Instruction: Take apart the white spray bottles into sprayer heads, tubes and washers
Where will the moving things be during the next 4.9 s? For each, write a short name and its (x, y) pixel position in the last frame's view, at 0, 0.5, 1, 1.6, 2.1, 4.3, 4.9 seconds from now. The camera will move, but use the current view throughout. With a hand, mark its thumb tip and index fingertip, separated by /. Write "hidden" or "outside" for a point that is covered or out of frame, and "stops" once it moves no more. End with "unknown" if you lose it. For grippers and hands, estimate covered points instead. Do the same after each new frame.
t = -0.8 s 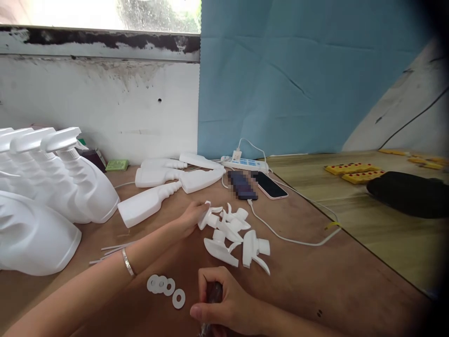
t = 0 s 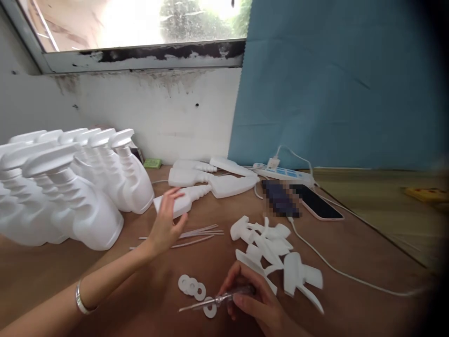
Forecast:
clear-handled screwdriver: (221, 299) (186, 267) (169, 284) (176, 285) stops
white plastic bottle: (137, 185) (137, 176) (140, 165) (179, 163) (203, 181) hidden (190, 162)
white trigger sprayer head: (121, 139) (121, 139) (148, 131) (216, 124) (277, 130) hidden hidden
left hand: (184, 210)/(186, 194) (149, 181)/(126, 164) (147, 163)/(138, 144) (192, 165)/(190, 147) (209, 202)/(210, 174) unknown
right hand: (234, 294)/(230, 288) (199, 273)/(200, 279) (187, 282)/(176, 285) (179, 160)/(189, 144) (239, 121)/(244, 133) unknown

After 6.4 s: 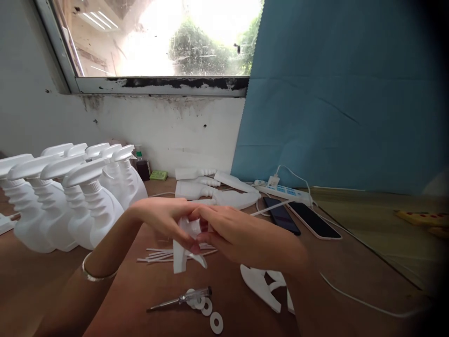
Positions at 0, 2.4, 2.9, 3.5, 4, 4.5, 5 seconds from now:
clear-handled screwdriver: (184, 299) (184, 299) (184, 299) (184, 299) (197, 247) (209, 194) (231, 224)
white trigger sprayer head: (184, 243) (119, 264) (125, 261) (132, 258) (140, 247) (181, 221) (208, 262)
thin white dip tube: (270, 208) (231, 228) (191, 246) (192, 250) (164, 257) stops
left hand: (199, 251)/(200, 238) (143, 269)/(132, 259) unknown
right hand: (209, 229)/(203, 235) (174, 240)/(181, 248) (166, 260)/(159, 260) (155, 275)/(157, 271) (164, 307)/(166, 310) (207, 201)/(205, 206) (223, 226)/(218, 215)

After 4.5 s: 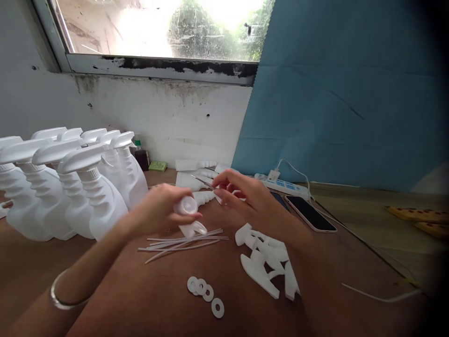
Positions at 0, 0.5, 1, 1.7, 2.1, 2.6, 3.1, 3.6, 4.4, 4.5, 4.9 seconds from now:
clear-handled screwdriver: (216, 185) (235, 214) (227, 242) (221, 235) (223, 236) (225, 244) (224, 246) (228, 229) stops
white trigger sprayer head: (188, 212) (212, 253) (208, 254) (208, 256) (208, 254) (209, 258) (209, 258) (210, 259) (210, 264) stops
white ring washer: hidden hidden (205, 251) (206, 251) (207, 250) (207, 253) (207, 254) (208, 255) (208, 260) stops
left hand: (200, 221)/(186, 217) (219, 262)/(215, 252) (215, 259)/(210, 254) (215, 259)/(212, 256) (215, 257)/(213, 255) (215, 261)/(213, 256) (215, 263)/(213, 258) (214, 263)/(208, 261) (216, 269)/(209, 266) stops
right hand: (218, 192)/(214, 197) (230, 217)/(225, 207) (237, 242)/(236, 250) (217, 241)/(221, 241) (224, 239)/(223, 242) (224, 245)/(225, 249) (223, 246)/(228, 254) (224, 232)/(231, 231) (224, 228)/(231, 224) (223, 226)/(230, 222) (224, 226)/(229, 220)

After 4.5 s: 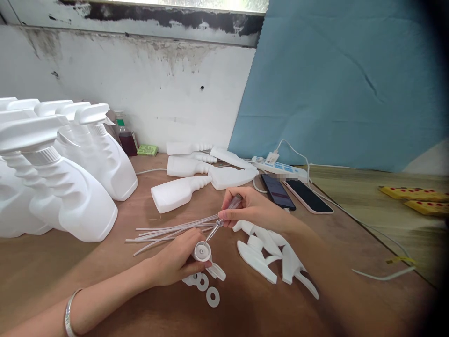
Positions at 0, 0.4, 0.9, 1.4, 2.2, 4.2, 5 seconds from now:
clear-handled screwdriver: (223, 218) (223, 218) (224, 218) (220, 221) (219, 228) (309, 216) (224, 263)
white trigger sprayer head: (204, 256) (204, 256) (203, 256) (203, 256) (191, 229) (267, 206) (256, 203)
white ring washer: (202, 251) (202, 251) (202, 251) (202, 252) (205, 265) hidden hidden
white trigger sprayer head: (29, 134) (29, 134) (29, 134) (29, 134) (29, 134) (29, 134) (40, 128)
left hand: (211, 261)/(203, 257) (210, 263)/(203, 259) (210, 262)/(205, 258) (209, 264)/(203, 259) (198, 230)/(196, 227) (248, 208)/(247, 196) (84, 136)/(60, 117)
right hand: (219, 215)/(226, 210) (219, 215)/(226, 208) (223, 213)/(228, 207) (215, 216)/(221, 209) (215, 219)/(220, 212) (304, 199)/(311, 206) (224, 265)/(218, 254)

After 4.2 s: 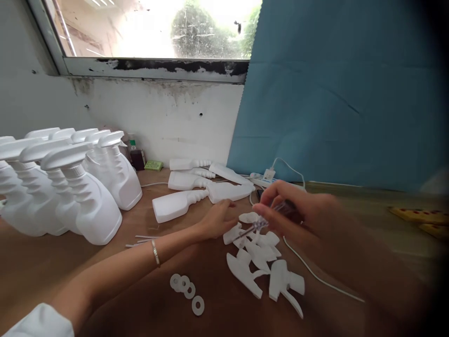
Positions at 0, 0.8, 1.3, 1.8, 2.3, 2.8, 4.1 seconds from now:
clear-handled screwdriver: (263, 223) (204, 268) (205, 281) stops
white plastic bottle: (95, 210) (94, 208) (137, 192) (184, 175) (176, 196) (207, 181) (238, 189)
white trigger sprayer head: (67, 157) (77, 152) (77, 142) (77, 124) (139, 147) (110, 126) (125, 150)
left hand: (234, 220)/(235, 209) (106, 158)/(92, 145) unknown
right hand: (256, 209)/(265, 215) (208, 271)/(205, 262) (192, 256)/(189, 242) (209, 194)/(201, 192) (200, 237)/(203, 197) (228, 188)/(230, 175) (252, 184)/(255, 180)

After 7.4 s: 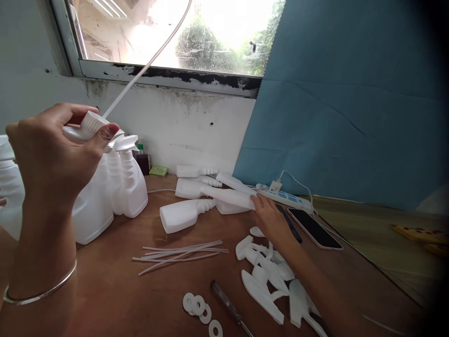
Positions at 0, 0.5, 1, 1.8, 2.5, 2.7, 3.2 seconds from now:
white trigger sprayer head: (90, 129) (93, 130) (97, 131) (224, 234) (241, 234) stops
thin white dip tube: (151, 62) (154, 64) (158, 65) (348, 235) (362, 172) (365, 174) (342, 181)
right hand: (257, 208)/(251, 197) (249, 212)/(244, 203) (243, 219)/(242, 196) (248, 234)/(248, 222) (262, 221)/(255, 222) stops

